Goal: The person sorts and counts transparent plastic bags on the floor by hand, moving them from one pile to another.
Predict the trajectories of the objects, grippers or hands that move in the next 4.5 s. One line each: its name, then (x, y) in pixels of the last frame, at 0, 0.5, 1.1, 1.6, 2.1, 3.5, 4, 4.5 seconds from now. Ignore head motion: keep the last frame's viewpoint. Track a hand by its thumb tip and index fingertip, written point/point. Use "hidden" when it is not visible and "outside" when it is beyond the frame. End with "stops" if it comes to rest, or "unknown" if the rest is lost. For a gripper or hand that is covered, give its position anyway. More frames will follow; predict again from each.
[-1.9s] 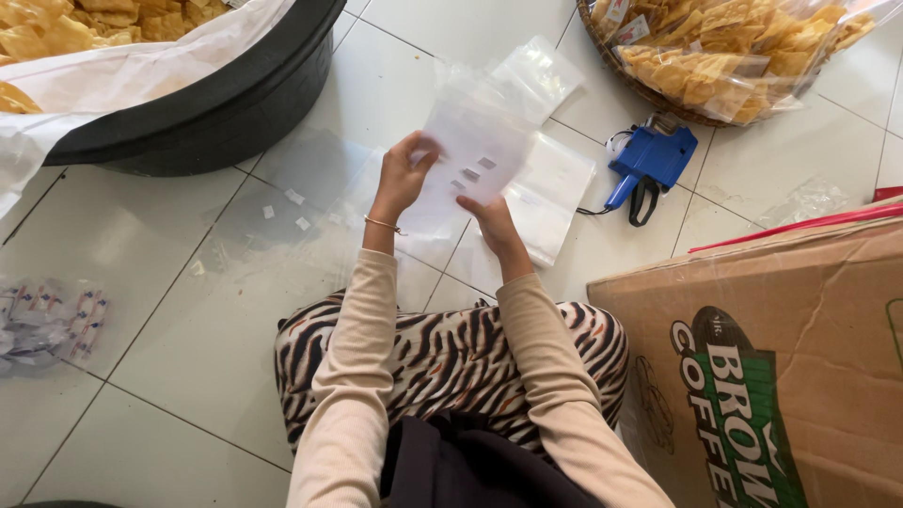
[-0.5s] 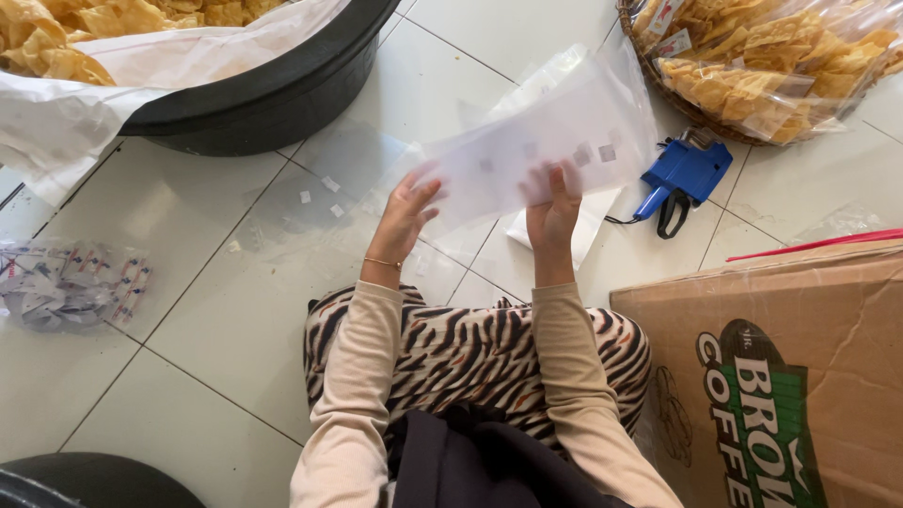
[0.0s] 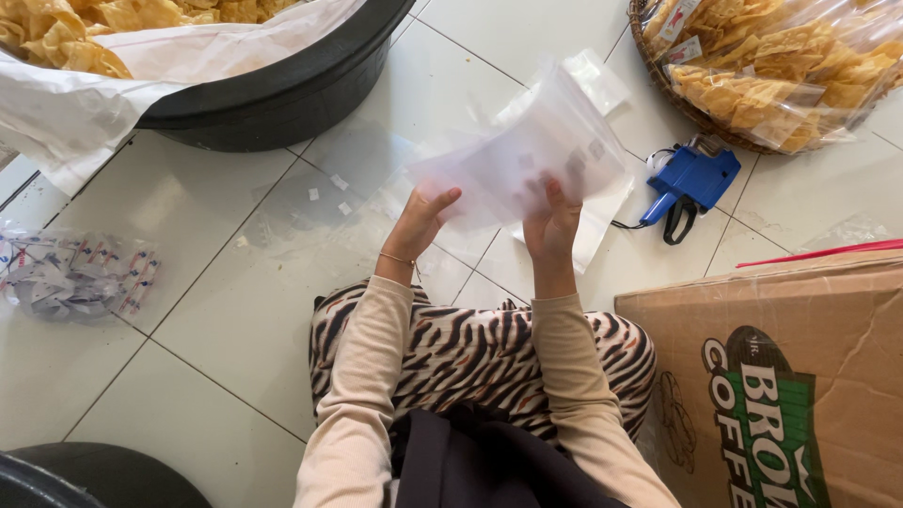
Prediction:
stack of clear plastic bags: (519, 162) (507, 170) (541, 180) (597, 180) (548, 159) (507, 162) (463, 165) (454, 216)
left hand: (455, 190)/(458, 173) (456, 187)/(460, 165) (456, 208)/(480, 176) (466, 226)/(494, 160) (471, 203)/(480, 169) (438, 169)/(435, 154) (412, 166)/(409, 154) (404, 208)/(382, 206)
right hand: (553, 184)/(571, 154) (550, 178)/(541, 161) (564, 200)/(568, 188) (587, 221)/(584, 208) (561, 181)/(592, 153) (569, 175)/(584, 149) (535, 175)/(534, 160) (519, 215)/(520, 212)

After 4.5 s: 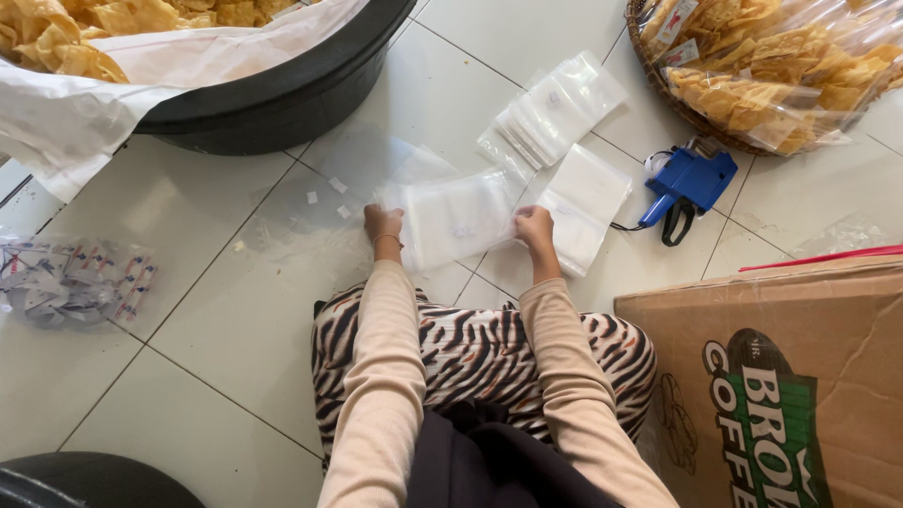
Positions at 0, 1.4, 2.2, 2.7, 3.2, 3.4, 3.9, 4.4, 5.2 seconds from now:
stack of clear plastic bags: (451, 217) (451, 223) (458, 182) (453, 178) (453, 175) (457, 180) (456, 179) (450, 181) (613, 162)
left hand: (401, 210)/(379, 208) (411, 217)/(397, 212) (408, 177)/(395, 167) (392, 169)/(388, 165) (397, 177)/(390, 167) (398, 174)/(386, 165) (391, 176)/(395, 176) (401, 181)/(386, 174) (411, 184)/(404, 176)
right hand: (518, 216)/(518, 212) (488, 219)/(496, 210) (501, 190)/(525, 166) (491, 188)/(520, 160) (498, 190)/(510, 160) (496, 194)/(536, 148) (504, 182)/(506, 176) (487, 198)/(494, 190) (603, 210)/(599, 209)

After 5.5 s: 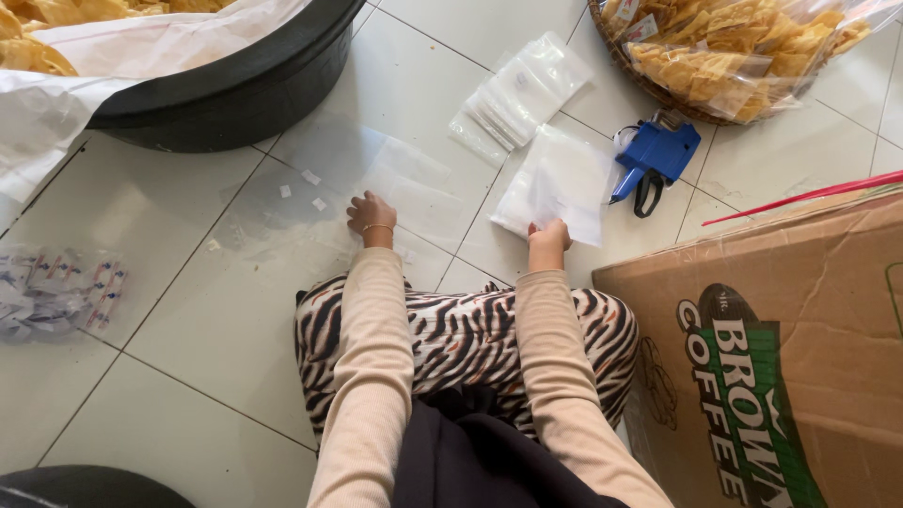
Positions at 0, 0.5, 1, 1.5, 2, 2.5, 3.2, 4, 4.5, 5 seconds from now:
stack of clear plastic bags: (567, 183) (548, 186) stops
loose batch of clear plastic bags: (336, 198) (336, 198) (341, 196) (361, 194) (391, 188) (405, 186) (428, 188) (440, 137) (420, 190) (442, 156)
left hand: (383, 206)/(369, 198) (378, 229)/(370, 232) (323, 175)/(316, 168) (304, 176)/(272, 173) (338, 164)/(316, 162) (393, 172)/(361, 173) (416, 207)/(405, 191) (428, 162)/(426, 151) (427, 199)/(393, 149) (405, 176)/(392, 164)
right hand: (560, 216)/(563, 221) (477, 231)/(475, 225) (410, 252)/(414, 211) (412, 235)/(431, 220) (413, 232)/(428, 219) (414, 232)/(429, 218) (424, 233)/(435, 214) (478, 192)/(480, 169) (438, 206)/(434, 192) (472, 182)/(479, 160)

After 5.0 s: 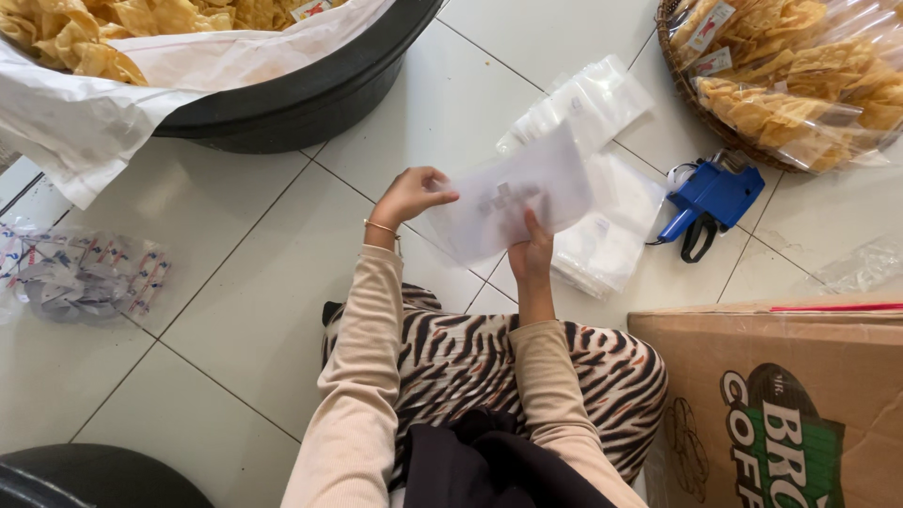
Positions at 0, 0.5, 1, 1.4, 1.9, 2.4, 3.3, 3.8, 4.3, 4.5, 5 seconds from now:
loose batch of clear plastic bags: (511, 198) (596, 201) (608, 202) (600, 202) (562, 210) (537, 190) (454, 207) (447, 215) (445, 219) (448, 218) (456, 211)
left hand: (459, 198)/(445, 182) (474, 197)/(492, 171) (483, 207)/(495, 200) (472, 200)/(487, 196) (490, 207)/(495, 195) (454, 185)/(448, 168) (392, 207)/(375, 197) (392, 205)/(359, 204) (396, 199)/(365, 201) (396, 202)/(367, 200) (420, 196)/(414, 178)
right hand: (528, 213)/(537, 188) (587, 227)/(616, 207) (569, 242)/(603, 223) (570, 250)/(616, 226) (598, 228)/(626, 214) (589, 227)/(617, 200) (520, 224)/(529, 230) (512, 206)/(534, 205) (489, 214)/(503, 220) (489, 221)/(520, 214) (484, 234)/(514, 218)

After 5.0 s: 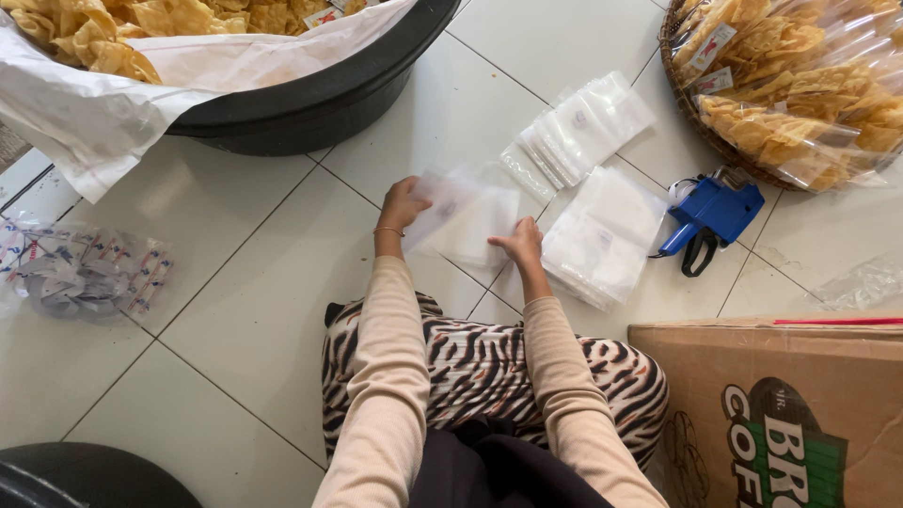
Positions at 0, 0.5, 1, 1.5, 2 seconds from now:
loose batch of clear plastic bags: (463, 219) (487, 203) (476, 195) stops
left hand: (428, 202)/(423, 184) (435, 189)/(435, 182) (425, 181)/(425, 175) (414, 188)/(421, 187) (406, 186)/(408, 178)
right hand: (489, 242)/(520, 228) (522, 206)/(532, 195) (521, 205)/(545, 183) (526, 213)/(547, 174) (526, 209)/(539, 192)

